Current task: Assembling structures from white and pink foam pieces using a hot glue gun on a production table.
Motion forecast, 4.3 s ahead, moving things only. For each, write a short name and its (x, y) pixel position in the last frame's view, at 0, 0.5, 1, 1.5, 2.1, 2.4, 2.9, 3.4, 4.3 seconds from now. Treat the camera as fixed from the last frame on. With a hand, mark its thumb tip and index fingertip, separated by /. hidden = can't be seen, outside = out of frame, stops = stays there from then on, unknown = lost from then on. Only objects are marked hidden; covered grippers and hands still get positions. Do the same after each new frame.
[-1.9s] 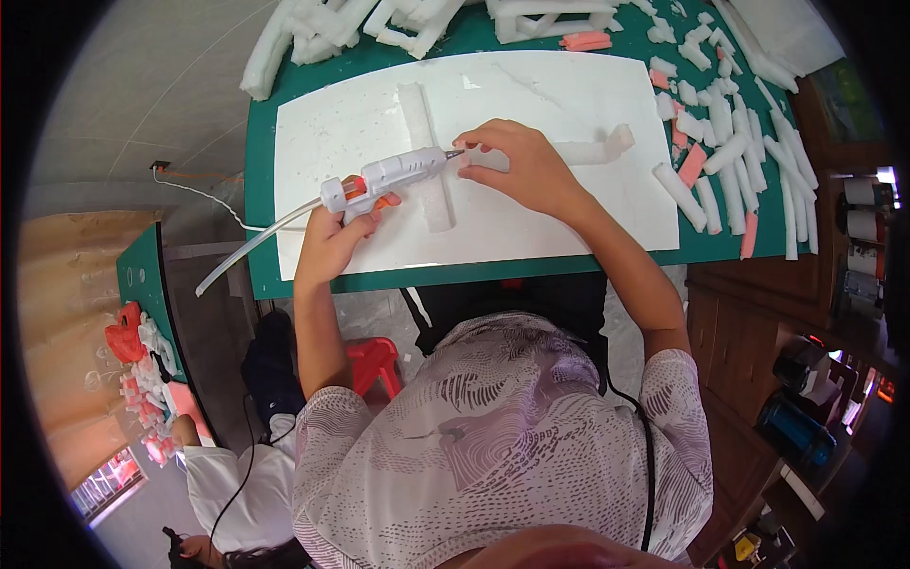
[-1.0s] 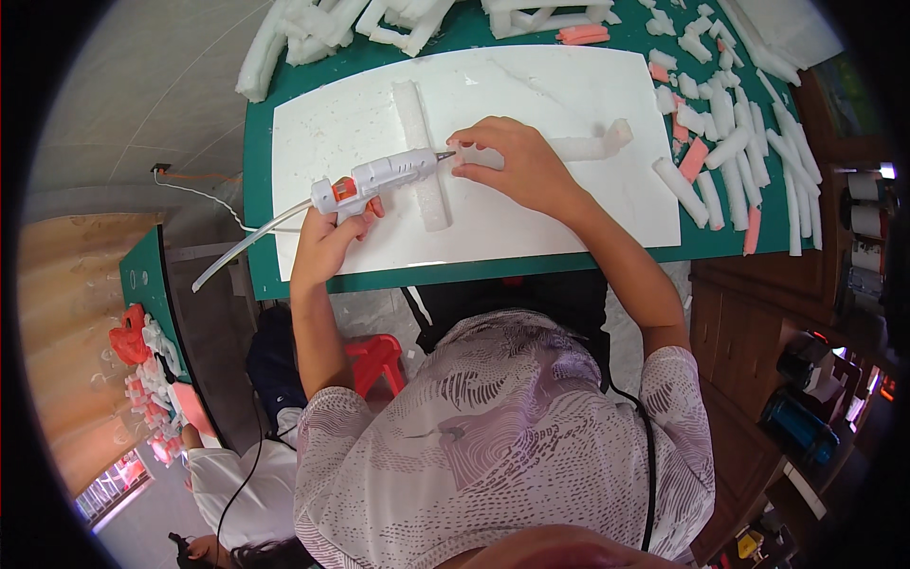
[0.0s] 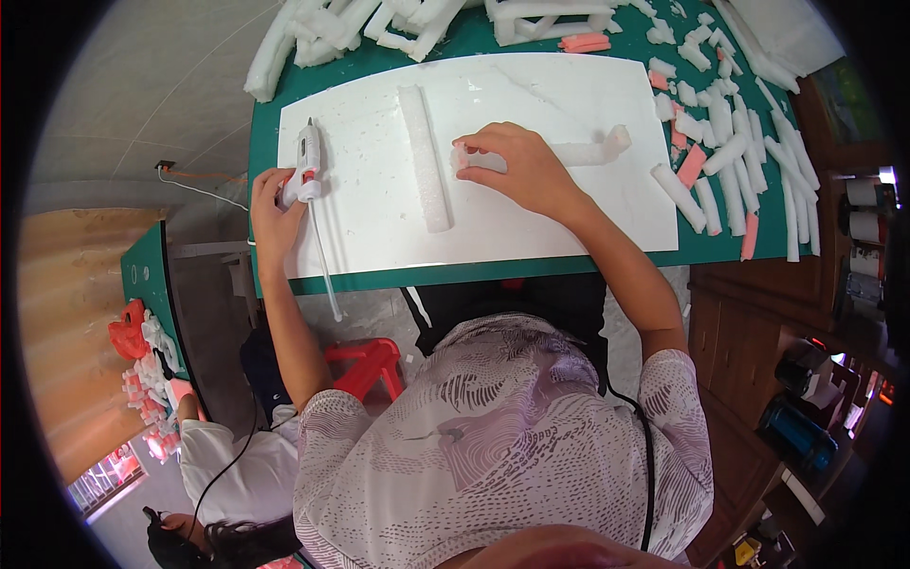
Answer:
white foam strip with end blocks: (557, 154) (568, 153) (537, 156) (530, 155) (546, 148) (557, 149) (558, 149) (567, 153) (539, 152)
long white foam strip: (425, 158) (425, 158) (431, 165) (430, 156) (659, 143) (667, 150) (672, 153) (634, 149) (555, 137)
left hand: (300, 193)/(289, 167) (300, 200)/(298, 169) (406, 116)/(395, 85) (406, 117)/(395, 78) (543, 125)/(599, 112) (563, 128)/(614, 117) (562, 129)/(614, 121) (565, 129)/(614, 127) (441, 176)/(446, 107)
right hand: (464, 172)/(462, 147) (482, 173)/(479, 142) (624, 160)/(639, 148) (603, 154)/(613, 127) (600, 153)/(609, 129) (598, 151)/(607, 130) (598, 152)/(607, 130) (622, 141)/(622, 112) (631, 116)/(618, 106)

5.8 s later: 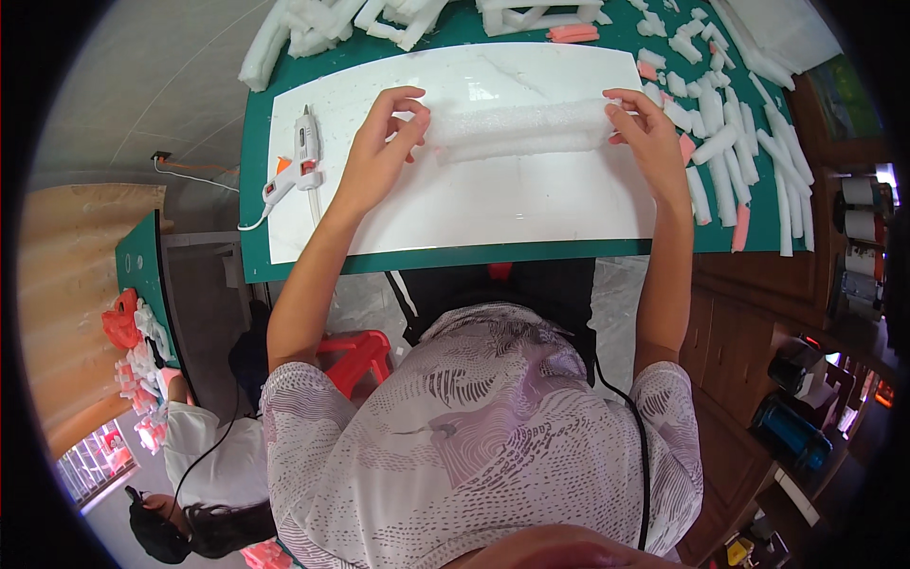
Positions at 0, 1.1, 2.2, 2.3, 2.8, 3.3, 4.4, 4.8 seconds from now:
left hand: (432, 130)/(425, 93) (432, 121)/(432, 117) (432, 124)/(432, 123) stops
right hand: (608, 108)/(603, 95) (609, 109)/(595, 105) (611, 123)/(599, 121) stops

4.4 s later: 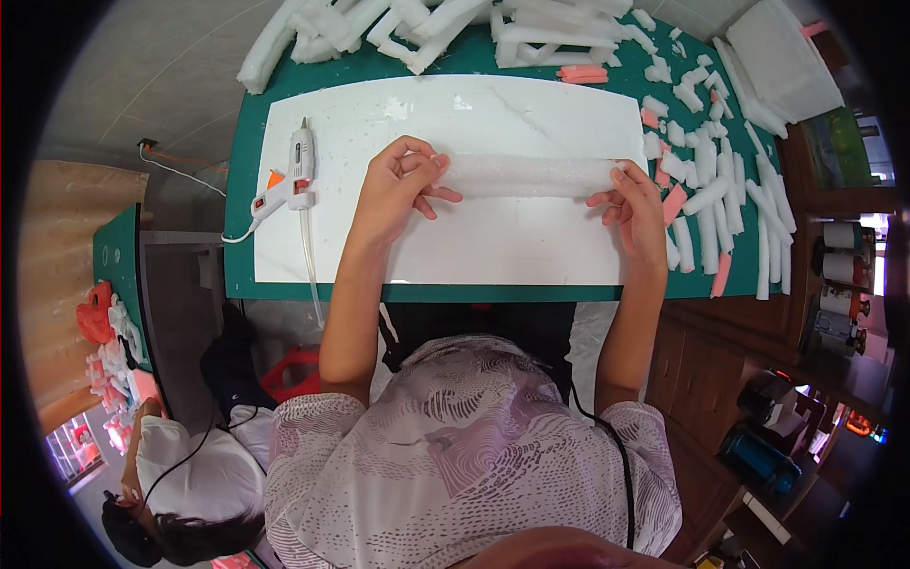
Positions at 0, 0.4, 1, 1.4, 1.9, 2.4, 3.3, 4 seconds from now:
left hand: (440, 154)/(436, 156) (440, 156)/(433, 158) (443, 158)/(435, 161) (442, 158)/(434, 161) (436, 159)/(430, 160) (439, 160)/(431, 160) (425, 157)/(432, 160) (430, 206)/(425, 176)

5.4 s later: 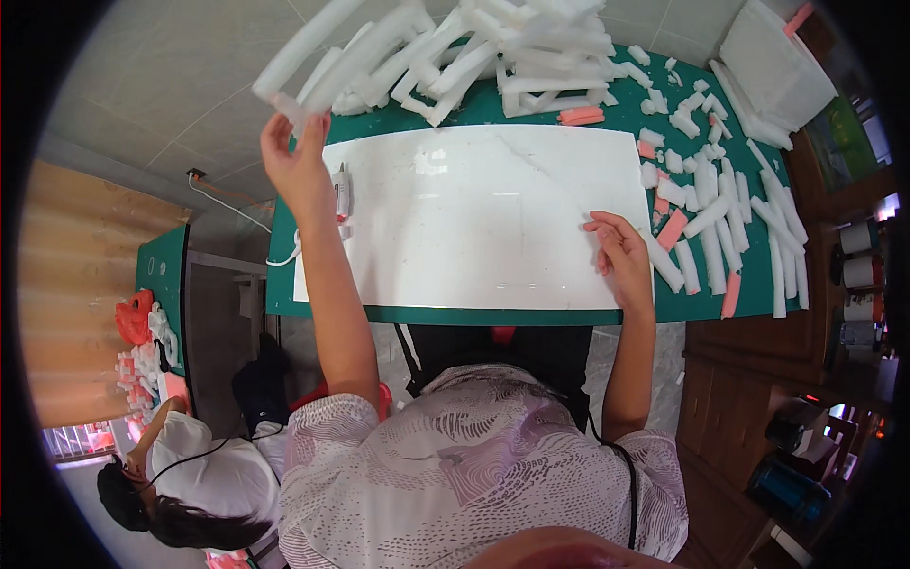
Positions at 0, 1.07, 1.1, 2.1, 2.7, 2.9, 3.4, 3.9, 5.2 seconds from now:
white foam strip with end blocks: (358, 63) (416, 44) (415, 45) (421, 54) stops
long white foam strip: (304, 43) (381, 36) stops
medium white foam strip: hidden hidden hidden (731, 208) (744, 235) (758, 221) (740, 199) (755, 205) (554, 250)
medium white foam strip: hidden hidden hidden (724, 235) (724, 235) (735, 209) (729, 212) (739, 201) (536, 264)
short white foam strip: (707, 216) (707, 216) (707, 216) (707, 216) (709, 210) (672, 227) stops
left hand: (317, 114)/(292, 106) (385, 83)/(360, 62) (386, 86)/(361, 64) (446, 246)/(443, 227) (443, 279)/(446, 268) (443, 277)/(446, 266) (447, 274)/(451, 266) (447, 275)/(452, 266) (521, 254)/(512, 197)
right hand: (600, 228)/(590, 214) (583, 242)/(581, 228) (583, 242)/(582, 228) (718, 239)/(737, 224) (741, 265)/(756, 253) (760, 244)/(773, 232) (741, 223)/(750, 215) (747, 227)/(756, 214) (567, 295)/(566, 244)

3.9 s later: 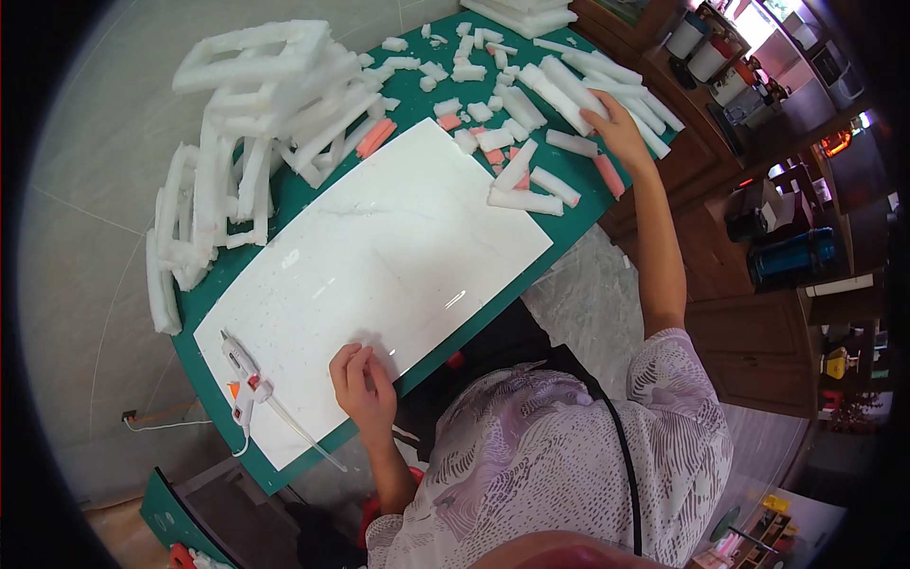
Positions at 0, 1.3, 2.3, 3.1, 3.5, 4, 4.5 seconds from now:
medium white foam strip: (573, 87) (428, 273) (430, 280) (421, 289) (415, 295) (424, 279) (414, 225)
medium white foam strip: (555, 98) (421, 299) (427, 302) stops
left hand: (368, 357)/(365, 348) (405, 297)/(362, 258) (400, 289)/(362, 260) (384, 299)/(373, 273) (384, 322)/(368, 303) (401, 339)/(379, 309) (403, 345)/(386, 321)
right hand: (579, 110)/(580, 93) (468, 298)/(433, 259) (484, 342)/(434, 262) (487, 298)/(430, 272) (474, 283)/(417, 286) (480, 276)/(444, 251) (451, 209)/(420, 179)

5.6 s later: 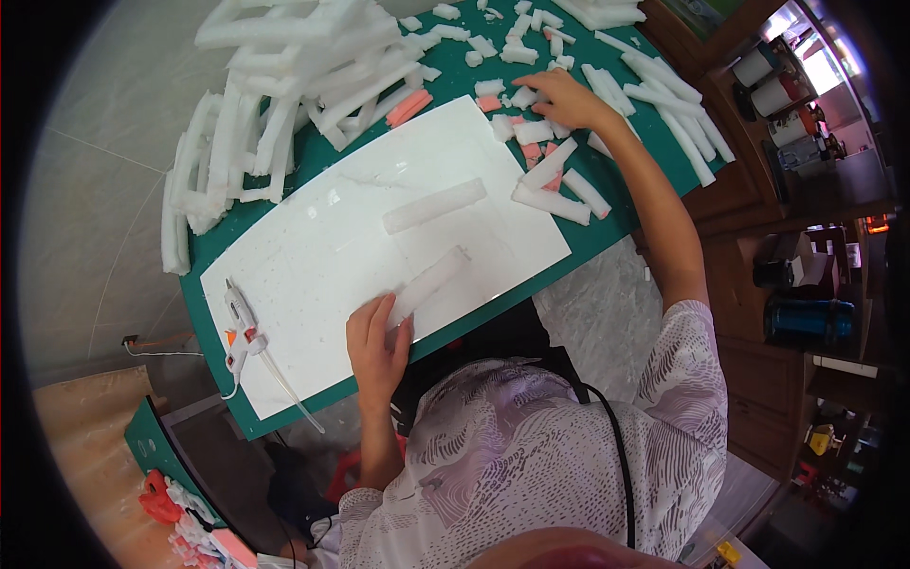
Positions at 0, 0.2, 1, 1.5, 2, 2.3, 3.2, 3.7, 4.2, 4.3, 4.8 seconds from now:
small white foam block: (523, 97) (522, 95) (581, 82) (601, 68) hidden hidden hidden hidden (594, 75) (594, 70) (531, 125)
small white foam block: hidden hidden hidden hidden (562, 66) (561, 64) (457, 245) (439, 264) (380, 305) stops
left hand: (403, 320)/(388, 294) (405, 319)/(390, 293) (404, 319)/(389, 295) (404, 319)/(389, 295) (404, 317)/(385, 291) (404, 316)/(384, 288) (444, 270)/(432, 231) (428, 289)/(417, 258) (345, 338)/(337, 324) (343, 340)/(335, 328) (343, 345)/(337, 335)
right hand: (531, 104)/(523, 86) (533, 106)/(527, 84) (582, 85)/(579, 70) (597, 70)/(598, 57) (563, 68)/(559, 56) (562, 68)/(557, 53) (485, 265)/(475, 234) (505, 246)/(493, 215) (590, 80)/(593, 64) (587, 73)/(590, 59) (543, 127)/(534, 112)

